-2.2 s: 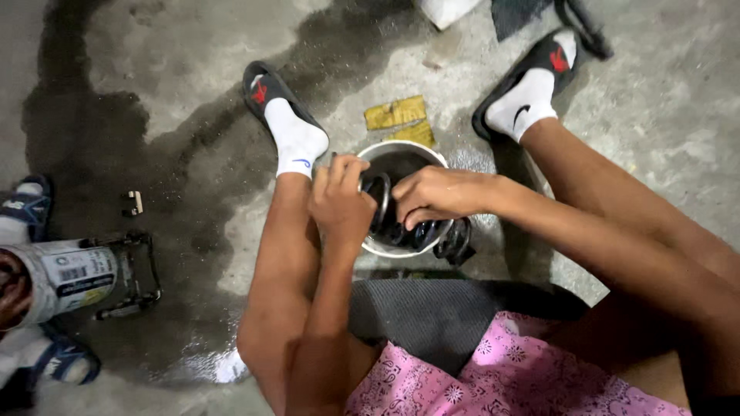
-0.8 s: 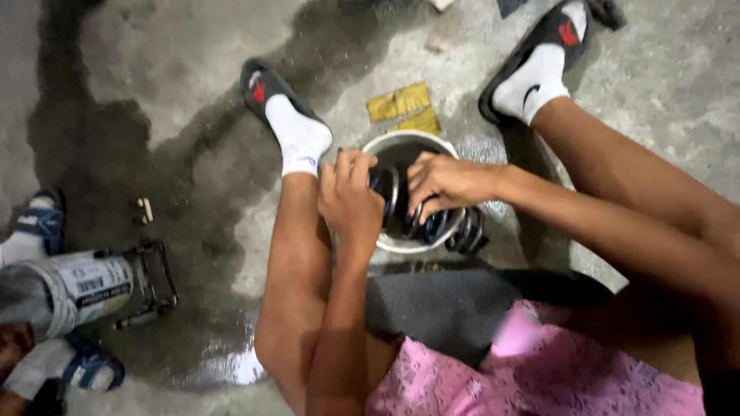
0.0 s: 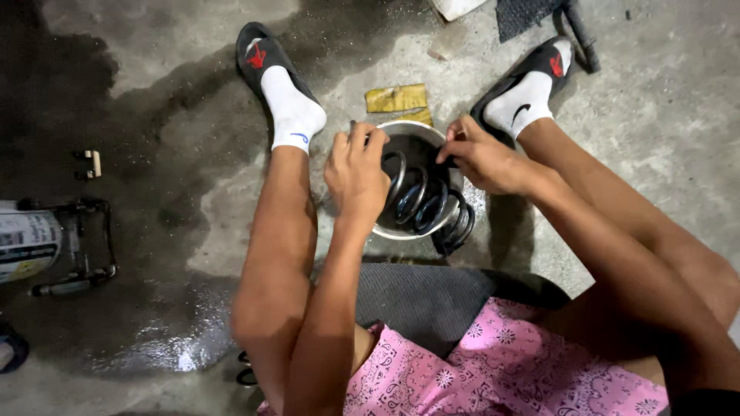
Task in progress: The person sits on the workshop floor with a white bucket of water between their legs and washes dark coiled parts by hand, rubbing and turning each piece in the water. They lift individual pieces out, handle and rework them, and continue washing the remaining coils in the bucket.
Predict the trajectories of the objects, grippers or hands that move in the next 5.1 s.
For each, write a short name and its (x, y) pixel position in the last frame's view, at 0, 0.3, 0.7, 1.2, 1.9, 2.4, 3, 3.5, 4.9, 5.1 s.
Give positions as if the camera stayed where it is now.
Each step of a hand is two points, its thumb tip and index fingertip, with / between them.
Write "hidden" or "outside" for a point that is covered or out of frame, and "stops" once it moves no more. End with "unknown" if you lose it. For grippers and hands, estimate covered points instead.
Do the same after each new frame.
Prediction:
black coil spring: (407, 194) (414, 194) (414, 194) (422, 197) (411, 195) (413, 200) (410, 198) (413, 194) (404, 206) (405, 207)
black sandpaper piece with yellow backing: (447, 161) (466, 171) (455, 165) (450, 159) (444, 151) (414, 165) (407, 174) (430, 170) hidden hidden
left hand: (372, 165)/(384, 142) (408, 170)/(399, 136) (439, 172)/(442, 159) (420, 163)/(417, 153) (404, 157)/(398, 150) (392, 160)/(390, 153) (392, 163)/(391, 155) (402, 166)/(396, 168) (402, 157)/(398, 162) (402, 155)/(397, 160)
right hand: (461, 165)/(443, 161) (472, 162)/(461, 158) (475, 154)/(453, 144) (441, 155)/(439, 148) (450, 155)/(443, 145) (408, 172)/(407, 154) (407, 176)/(413, 175) (433, 162)/(434, 160) (415, 169)/(421, 173) (420, 164)/(426, 168)

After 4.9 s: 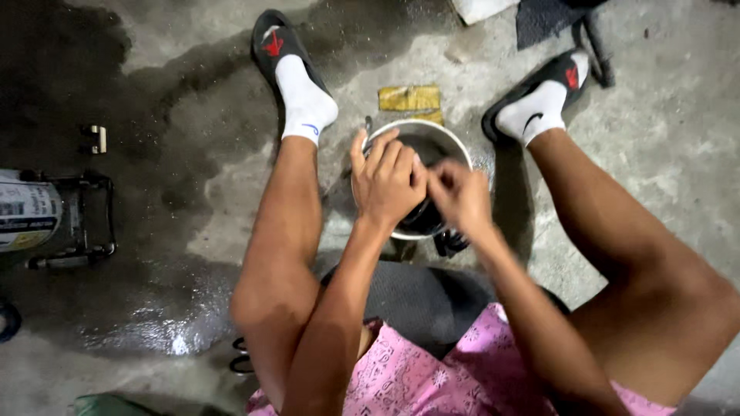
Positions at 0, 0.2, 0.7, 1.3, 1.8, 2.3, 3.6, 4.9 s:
black coil spring: (414, 206) (415, 207) (423, 206) (419, 201) (431, 186) (429, 185) (427, 197) (423, 201)
black sandpaper piece with yellow backing: hidden hidden hidden hidden (565, 108) hidden (465, 163) (462, 157)
left hand: (414, 157)/(409, 162) (415, 155)/(408, 160) (419, 155)/(411, 157) (418, 147)/(412, 151) (428, 125)/(422, 120) (424, 153)/(424, 128) (432, 169)/(434, 140) (440, 169)/(441, 155)
right hand: (425, 170)/(430, 175) (430, 166)/(435, 170) (430, 164)/(436, 170) (431, 159)/(437, 162) (574, 99)/(564, 96) (459, 134)/(455, 128) (472, 169)/(447, 132) (476, 148)/(470, 146)

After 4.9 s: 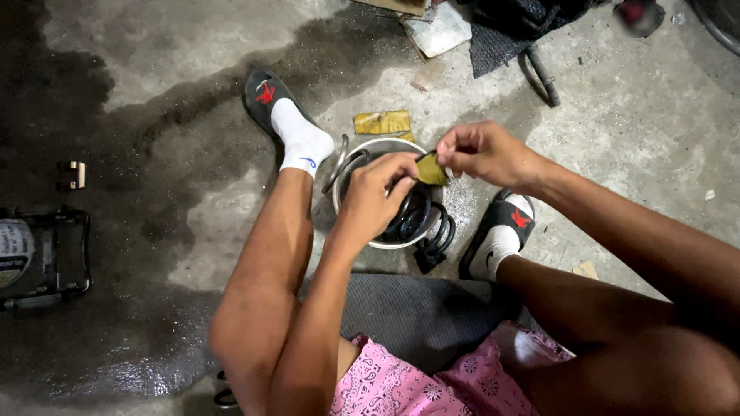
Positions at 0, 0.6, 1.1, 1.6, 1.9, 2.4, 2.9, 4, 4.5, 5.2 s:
black sandpaper piece with yellow backing: (430, 170) (410, 161) (415, 178) (425, 177) hidden hidden hidden hidden hidden (426, 157)
left hand: (411, 181)/(410, 169) (409, 174)/(406, 159) (409, 177)/(402, 173) (387, 189)/(383, 160) (351, 204)/(360, 155) (355, 191)/(364, 150) (352, 194)/(363, 153) (354, 196)/(364, 155) (351, 193)/(364, 156) (428, 172)/(417, 155)
right hand: (442, 162)/(437, 161) (426, 171)/(424, 168) (423, 188)/(418, 176) (421, 195)/(410, 184) (403, 214)/(392, 207) (414, 214)/(400, 209) (399, 228)/(403, 209) (417, 179)/(404, 169) (415, 185)/(420, 186) (438, 177)/(435, 148)

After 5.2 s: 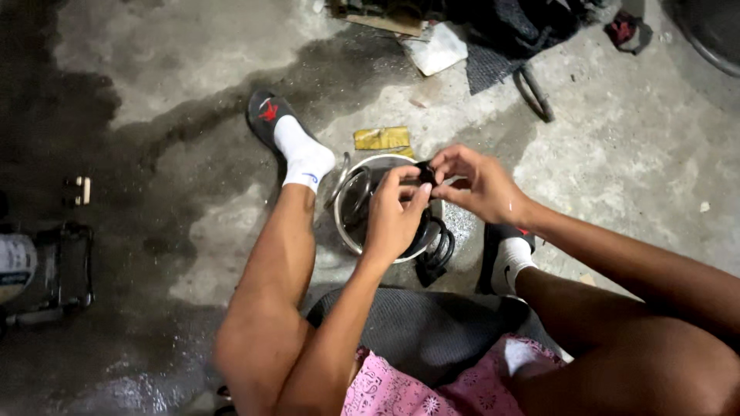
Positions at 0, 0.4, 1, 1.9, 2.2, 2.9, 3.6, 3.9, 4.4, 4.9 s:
black sandpaper piece with yellow backing: (425, 174) (429, 183) (428, 169) (439, 178) (445, 171) (448, 178) (440, 176) (442, 176) (434, 166) (441, 170)
left hand: (427, 188)/(417, 172) (432, 196)/(418, 183) (403, 172)/(409, 165) (421, 176)/(415, 162) (433, 187)/(421, 153) (438, 184)/(433, 169) (433, 180)/(429, 169) (435, 180)/(430, 170) (428, 172)/(418, 154) (429, 178)/(426, 145)
right hand: (437, 194)/(434, 166) (437, 204)/(439, 178) (456, 164)/(458, 135) (456, 186)/(448, 165) (463, 171)/(455, 166) (458, 179)/(456, 165) (448, 192)/(446, 176) (448, 189)/(450, 183) (455, 176)/(455, 166) (465, 159)/(461, 145)

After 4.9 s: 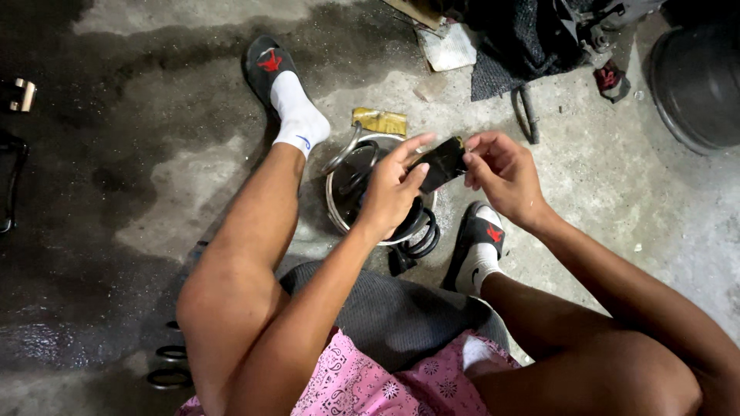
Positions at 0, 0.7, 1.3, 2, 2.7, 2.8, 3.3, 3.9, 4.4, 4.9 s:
black sandpaper piece with yellow backing: (441, 164) (443, 184) (452, 188) (442, 174) (448, 188) (447, 187) (445, 182) (440, 168) (441, 164) (429, 161)
left hand: (428, 169)/(432, 135) (426, 161)/(448, 160) (441, 184)/(455, 160) (426, 177)/(440, 156) (434, 185)/(446, 167) (431, 186)/(440, 166) (432, 187)/(447, 165) (421, 173)/(435, 150) (420, 171)/(429, 151) (412, 171)/(420, 167)
right hand: (467, 158)/(466, 144) (470, 176)/(461, 169) (474, 177)/(464, 172) (470, 167)/(466, 159) (450, 179)/(452, 165) (451, 178)/(455, 155) (458, 166)/(453, 159) (464, 160)/(461, 160) (468, 143)/(466, 154) (450, 162)/(452, 170)

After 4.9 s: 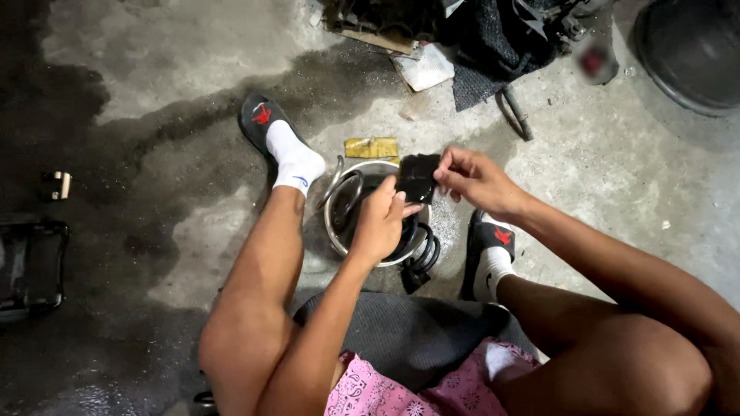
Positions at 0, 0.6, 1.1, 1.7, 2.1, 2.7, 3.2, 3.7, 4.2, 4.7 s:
black sandpaper piece with yellow backing: (417, 178) (419, 187) (415, 175) (419, 191) (425, 190) (418, 189) (424, 193) (424, 197) (426, 200) (428, 202)
left hand: (403, 191)/(411, 186) (405, 203)/(403, 182) (402, 189)/(412, 182) (398, 192)/(412, 188) (405, 190)/(413, 182) (409, 199)/(409, 180) (414, 191)/(413, 187) (415, 192)/(412, 179) (418, 193)/(416, 188) (419, 200)/(417, 190)
right hand: (437, 176)/(441, 183) (426, 194)/(435, 196) (436, 183)/(435, 168) (441, 182)/(428, 184) (444, 181)/(430, 182) (438, 188)/(430, 177) (438, 187)/(432, 181) (439, 188)/(433, 189) (435, 189)/(440, 189) (430, 197)/(426, 189)

